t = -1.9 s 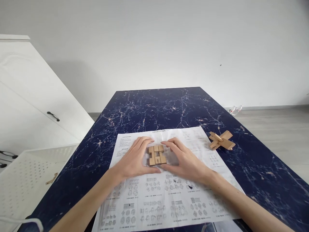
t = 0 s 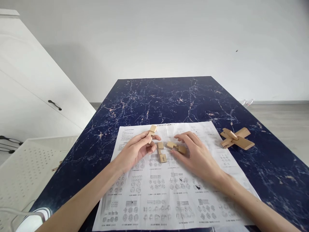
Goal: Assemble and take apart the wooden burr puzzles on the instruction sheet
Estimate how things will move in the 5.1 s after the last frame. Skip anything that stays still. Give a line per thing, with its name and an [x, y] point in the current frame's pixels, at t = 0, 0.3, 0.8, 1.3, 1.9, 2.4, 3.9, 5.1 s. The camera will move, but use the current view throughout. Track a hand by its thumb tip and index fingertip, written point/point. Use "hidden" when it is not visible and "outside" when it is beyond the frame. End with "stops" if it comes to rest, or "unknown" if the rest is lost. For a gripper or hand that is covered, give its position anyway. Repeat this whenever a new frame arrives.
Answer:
small notched wooden block marked 2: [151, 133] [149, 130] [149, 135] [147, 136] [145, 136] stops
small notched wooden block marked 1: [161, 152] [161, 152] [161, 152] [164, 154] [162, 151] [164, 157] [169, 160] [167, 161]
small notched wooden block marked 3: [176, 148] [177, 147] [176, 143] [177, 138] [170, 146] [166, 149] [168, 150] [165, 152]
left hand: [153, 135]/[159, 137] [149, 132]/[153, 131] [146, 136]/[153, 133] [159, 156]/[169, 147] [166, 151]/[163, 143] [172, 163]/[169, 138] [175, 174]/[171, 143] [175, 176]/[169, 154]
right hand: [173, 148]/[173, 139] [175, 150]/[175, 144] [176, 147]/[174, 147] [177, 146]/[174, 141] [170, 156]/[166, 153] [166, 157]/[161, 155] [169, 154]/[169, 153] [169, 154]/[177, 164]

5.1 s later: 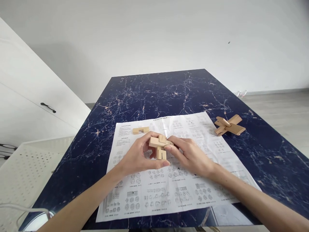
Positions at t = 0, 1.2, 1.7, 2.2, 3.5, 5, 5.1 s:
small notched wooden block marked 2: [141, 130] [141, 130] [154, 122] [159, 134] [155, 139] [209, 106] [209, 106]
small notched wooden block marked 1: [162, 150] [130, 122] [134, 125] [154, 137] [155, 146] [209, 107] [209, 107]
small notched wooden block marked 3: [161, 143] [127, 118] [132, 121] [152, 131] [153, 138] [211, 106] [211, 106]
left hand: [170, 164]/[164, 145] [143, 128]/[139, 115] [148, 132]/[139, 114] [162, 147]/[157, 125] [163, 157]/[162, 131] [152, 128]/[150, 125] [153, 128]/[150, 126]
right hand: [165, 145]/[173, 154] [158, 139]/[158, 134] [155, 125]/[156, 125] [163, 133]/[159, 139] [161, 139]/[164, 142] [175, 117]/[175, 126] [169, 120]/[169, 131]

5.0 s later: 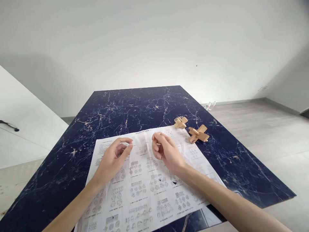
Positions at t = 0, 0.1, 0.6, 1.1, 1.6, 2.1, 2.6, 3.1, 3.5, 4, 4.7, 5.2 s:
large wooden cross puzzle: [198, 134] [198, 134] [198, 134] [198, 134] [198, 134] [198, 134] [198, 134] [198, 134] [198, 134] [198, 134] [200, 136] [147, 167]
left hand: [134, 145]/[133, 142] [135, 145]/[133, 143] [136, 147]/[135, 146] [135, 146]/[134, 148] [136, 146]/[135, 148] [135, 146]/[134, 148] [134, 146]/[134, 149] [132, 144]/[132, 147] [133, 145]/[133, 149] [135, 157]/[133, 161] [138, 166]/[127, 178] [149, 201]/[144, 147]
right hand: [154, 133]/[155, 142] [149, 137]/[150, 146] [145, 141]/[147, 149] [152, 134]/[153, 142] [172, 123]/[178, 126] [168, 128]/[175, 133] [155, 137]/[162, 139] [155, 137]/[160, 138] [155, 135]/[162, 138] [159, 134]/[166, 138] [201, 137]/[210, 137] [151, 165]/[160, 161]

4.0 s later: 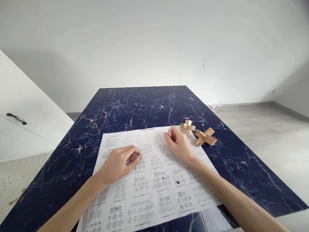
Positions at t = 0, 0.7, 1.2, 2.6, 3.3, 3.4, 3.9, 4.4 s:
large wooden cross puzzle: [206, 137] [208, 140] [151, 171] [144, 166] [144, 167] stops
left hand: [140, 156]/[139, 160] [144, 166]/[133, 177] [156, 202]/[151, 147] [155, 191]/[148, 149] [153, 186]/[149, 149] [153, 186]/[149, 149] [153, 187]/[148, 150] [154, 192]/[148, 150]
right hand: [165, 134]/[172, 139] [209, 139]/[219, 140] [159, 166]/[167, 162] [150, 161]/[149, 164] stops

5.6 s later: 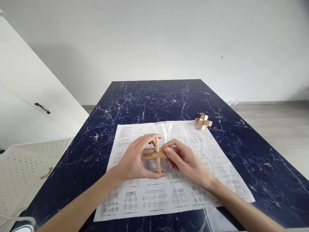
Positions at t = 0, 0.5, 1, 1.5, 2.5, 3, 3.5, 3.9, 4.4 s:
large wooden cross puzzle: [158, 154] [154, 148] [158, 150] stops
left hand: [169, 178]/[164, 139] [164, 177]/[160, 131] [166, 179]/[165, 136] [169, 179]/[164, 136] [166, 168]/[164, 136] [167, 170]/[164, 137] [168, 174]/[162, 134] [167, 173]/[154, 143] [167, 175]/[157, 147]
right hand: [166, 148]/[162, 153] [162, 154]/[158, 154] [166, 152]/[165, 158] [166, 153]/[164, 156] [167, 146]/[167, 154] stops

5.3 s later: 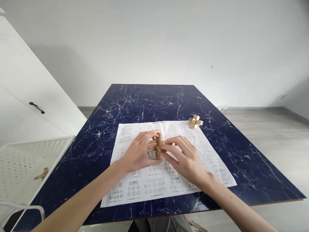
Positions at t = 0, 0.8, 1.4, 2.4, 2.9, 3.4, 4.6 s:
large wooden cross puzzle: [157, 146] [158, 149] [160, 152] [158, 141] [154, 136] [154, 139] [154, 142]
flat notched wooden slat: hidden hidden hidden [163, 137] [175, 130] [164, 128] [163, 128]
left hand: [162, 158]/[162, 136] [167, 168]/[164, 138] [170, 171]/[166, 139] [167, 158]/[162, 132] [164, 148]/[155, 128] [164, 152]/[155, 129] [154, 146]/[167, 133]
right hand: [165, 151]/[160, 150] [168, 150]/[166, 150] [170, 147]/[169, 147] [164, 146]/[164, 145] [177, 135]/[180, 135] [165, 136]/[161, 131] [165, 134]/[163, 136]

